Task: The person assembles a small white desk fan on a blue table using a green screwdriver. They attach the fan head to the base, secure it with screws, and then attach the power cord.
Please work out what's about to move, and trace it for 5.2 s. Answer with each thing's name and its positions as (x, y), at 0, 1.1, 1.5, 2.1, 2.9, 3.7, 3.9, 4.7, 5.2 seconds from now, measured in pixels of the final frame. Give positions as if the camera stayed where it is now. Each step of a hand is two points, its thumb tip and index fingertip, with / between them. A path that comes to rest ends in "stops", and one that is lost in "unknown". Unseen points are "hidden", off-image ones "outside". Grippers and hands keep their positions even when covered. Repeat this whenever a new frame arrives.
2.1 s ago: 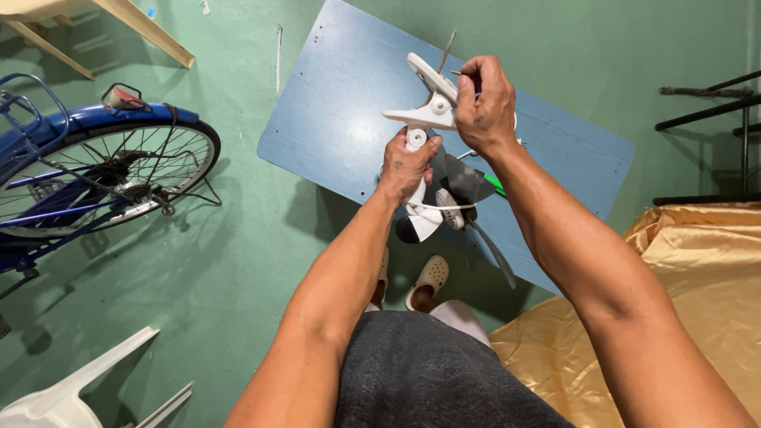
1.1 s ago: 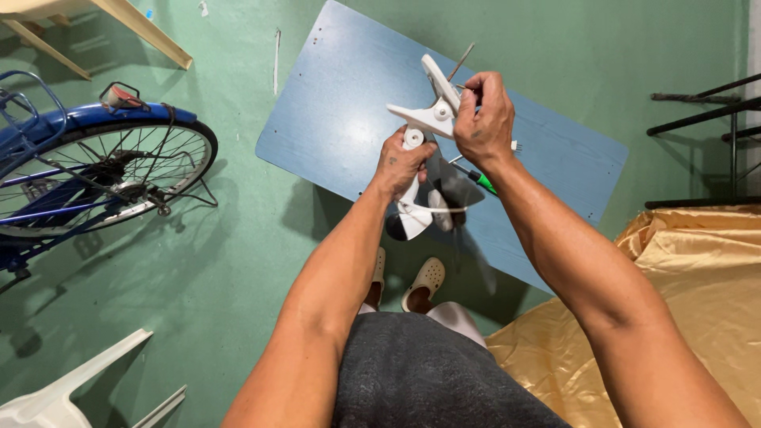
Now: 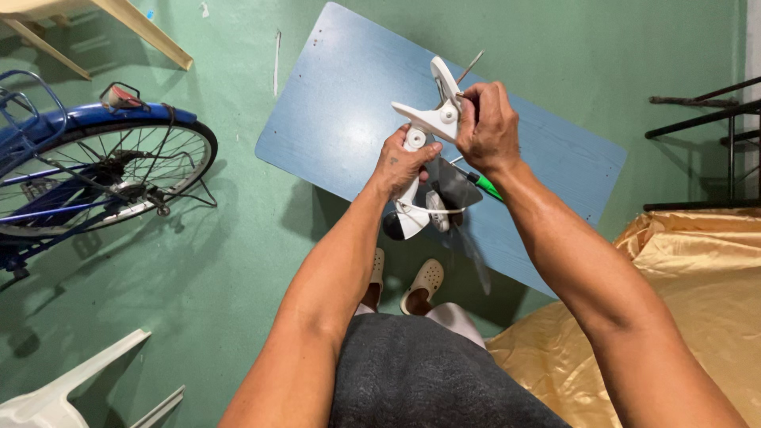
small metal screw: (460, 96) hidden hidden hidden hidden hidden (484, 101) (448, 87) (442, 91)
left hand: (440, 144)/(431, 130) (434, 145)/(431, 130) (434, 141)/(432, 128) (436, 134)/(432, 137) (442, 148)/(441, 147) stops
right hand: (465, 101)/(469, 93) (458, 101)/(464, 95) (460, 100)/(465, 93) (435, 128)/(434, 128) (433, 152)/(442, 143) (450, 136)/(452, 128) (488, 105)/(493, 95) (455, 92)/(458, 78) (452, 94)/(453, 85)

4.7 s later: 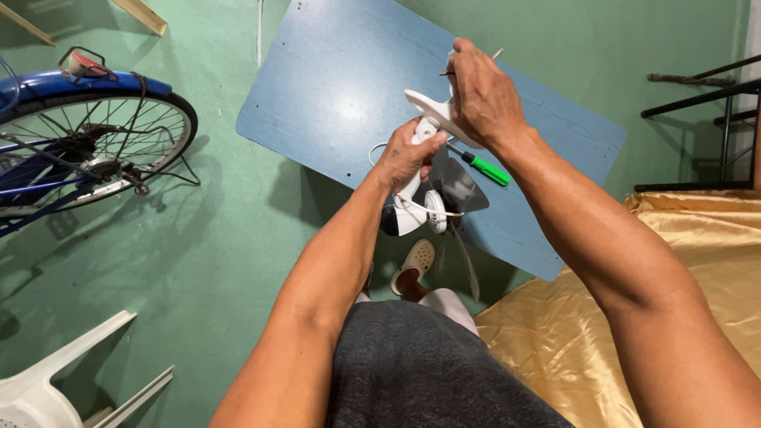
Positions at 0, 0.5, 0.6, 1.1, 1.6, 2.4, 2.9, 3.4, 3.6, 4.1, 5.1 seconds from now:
white clip-on fan with gray blades: (432, 176) (433, 176) (433, 175) (437, 173) (440, 176) (407, 182) (432, 163) (446, 164) (444, 164) (442, 152) (436, 147)
small metal screw: (445, 74) (439, 77) (437, 80) hidden hidden hidden hidden (424, 67) (418, 70) (435, 120) hidden
left hand: (445, 135)/(441, 129) (444, 133)/(442, 134) (441, 133)/(439, 135) (442, 139)/(439, 134) (436, 140)/(442, 128) (428, 149)/(429, 148) (445, 130)/(440, 128) (418, 114)/(441, 128) (411, 115)/(431, 129) stops
right hand: (452, 78)/(455, 64) (448, 80)/(450, 71) (447, 81)/(448, 75) (437, 133)/(438, 127) (435, 137)/(437, 128) (445, 127)/(444, 120) (481, 78)/(488, 70) (430, 68)/(432, 62) (421, 68)/(425, 59) (444, 123)/(439, 113) (435, 122)/(431, 117)

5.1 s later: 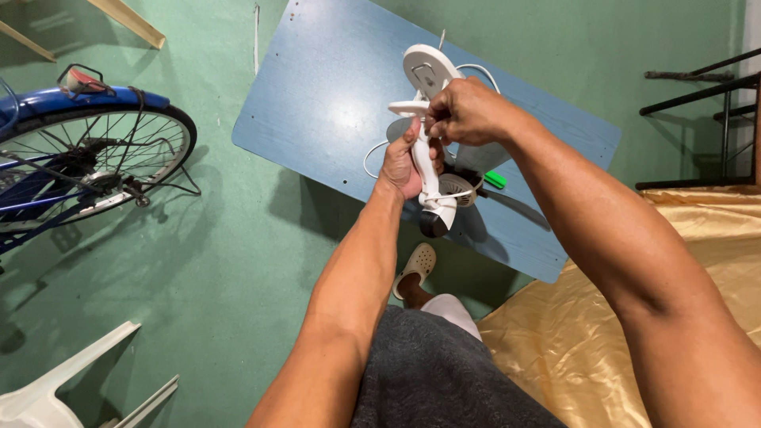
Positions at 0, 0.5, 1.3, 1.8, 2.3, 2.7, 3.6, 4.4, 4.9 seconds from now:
white clip-on fan with gray blades: (436, 157) (433, 142) (448, 137) (455, 138) (444, 141) (432, 142) (429, 137) (412, 144) (410, 130)
left hand: (410, 120)/(429, 137) (432, 111)/(439, 117) (458, 117)/(466, 121) (454, 123)/(466, 118) (439, 119)/(445, 120) (441, 138)/(434, 126) (433, 133)/(436, 122) (464, 138)/(457, 117) (461, 157)/(455, 139)
right hand: (434, 132)/(430, 127) (445, 118)/(447, 115) (465, 140)/(464, 122) (463, 133)/(471, 119) (467, 130)/(464, 126) (458, 124)/(467, 114) (468, 120)/(461, 111) (465, 124)/(480, 109) (479, 133)/(484, 122)

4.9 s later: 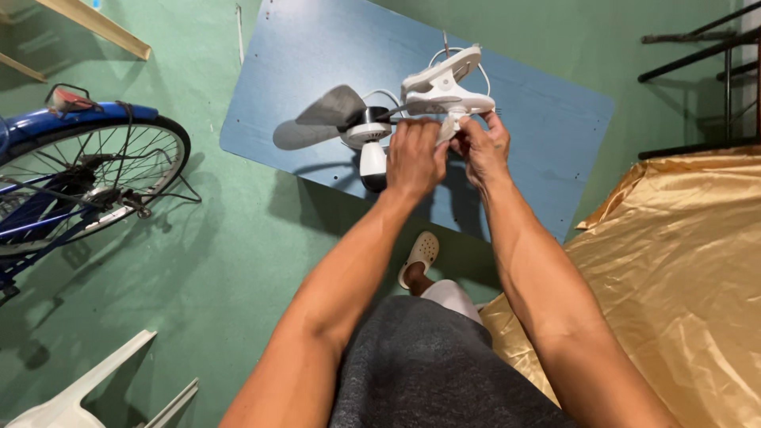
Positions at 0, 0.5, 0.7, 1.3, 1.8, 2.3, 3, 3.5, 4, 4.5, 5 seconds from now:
white clip-on fan with gray blades: (392, 121) (382, 125) (374, 119) (376, 112) (374, 113) (375, 112) (365, 105) (360, 99) (346, 100) (348, 99) (356, 101)
left hand: (445, 146)/(436, 128) (433, 139)/(434, 134) (429, 138)/(429, 131) (430, 141)/(430, 143) (424, 143)/(429, 144) (424, 148)/(428, 150) (405, 139)/(405, 131) (398, 130)/(394, 123) (392, 129)/(385, 122) (397, 130)/(390, 123) (404, 126)/(397, 120)
right hand: (463, 119)/(469, 106) (454, 134)/(467, 123) (445, 141)/(458, 131) (443, 148)/(455, 139) (443, 146)/(451, 141) (444, 145)/(446, 149) (439, 134)/(434, 141) (447, 123)/(436, 128) (425, 157)/(426, 152) (430, 151)/(433, 146) (438, 128)/(436, 130)

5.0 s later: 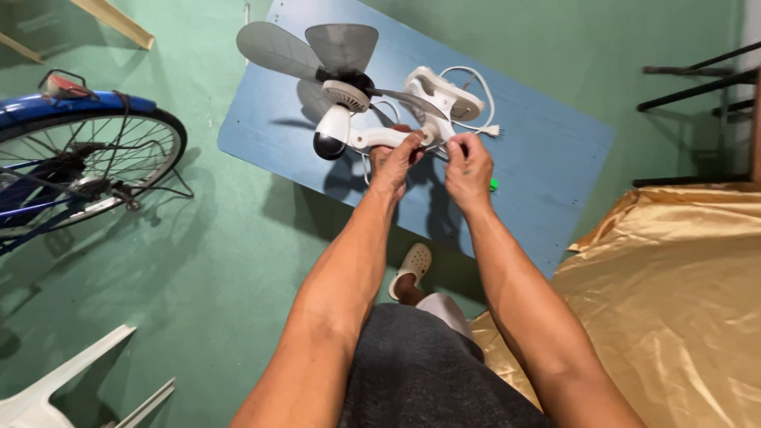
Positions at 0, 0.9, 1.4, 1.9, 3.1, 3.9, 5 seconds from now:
white clip-on fan with gray blades: (371, 107) (364, 103) (368, 107) (364, 105) (364, 101) (365, 92) (399, 88)
left hand: (418, 136)/(411, 129) (422, 134)/(414, 126) (431, 137)/(420, 127) (427, 134)/(416, 123) (426, 131)/(414, 121) (426, 124)/(419, 118) (433, 134)/(432, 137)
right hand: (452, 140)/(450, 143) (451, 142)/(453, 136) (443, 147)/(446, 143) (442, 152)/(440, 143) (445, 157)/(435, 144) (450, 160)/(440, 145) (467, 141)/(456, 134)

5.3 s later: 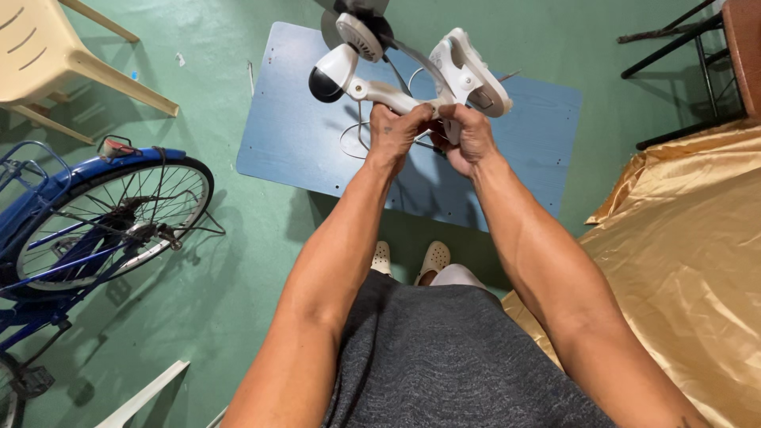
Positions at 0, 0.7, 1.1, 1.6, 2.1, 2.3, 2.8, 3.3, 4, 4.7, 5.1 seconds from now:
white clip-on fan with gray blades: (386, 69) (385, 66) (379, 73) (373, 66) (370, 68) (371, 72) (379, 97) (396, 127) (408, 154) (406, 160) (398, 166)
left hand: (428, 108)/(426, 112) (427, 111)/(421, 106) (427, 112)/(421, 114) (423, 104)/(419, 108) (419, 99)/(407, 98) (422, 98)/(409, 99) (420, 101)/(403, 112) (413, 121)/(400, 128) (432, 148)/(433, 133) (431, 141)/(430, 128) (406, 135)/(403, 130)
right hand: (446, 108)/(439, 108) (441, 110)/(436, 112) (439, 110)/(456, 116) (434, 111)/(434, 103) (428, 129)/(430, 99) (430, 126)/(428, 98) (426, 131)/(431, 111) (432, 133)/(436, 127) (439, 146)/(439, 132) (432, 140)/(427, 121) (426, 116)/(424, 94)

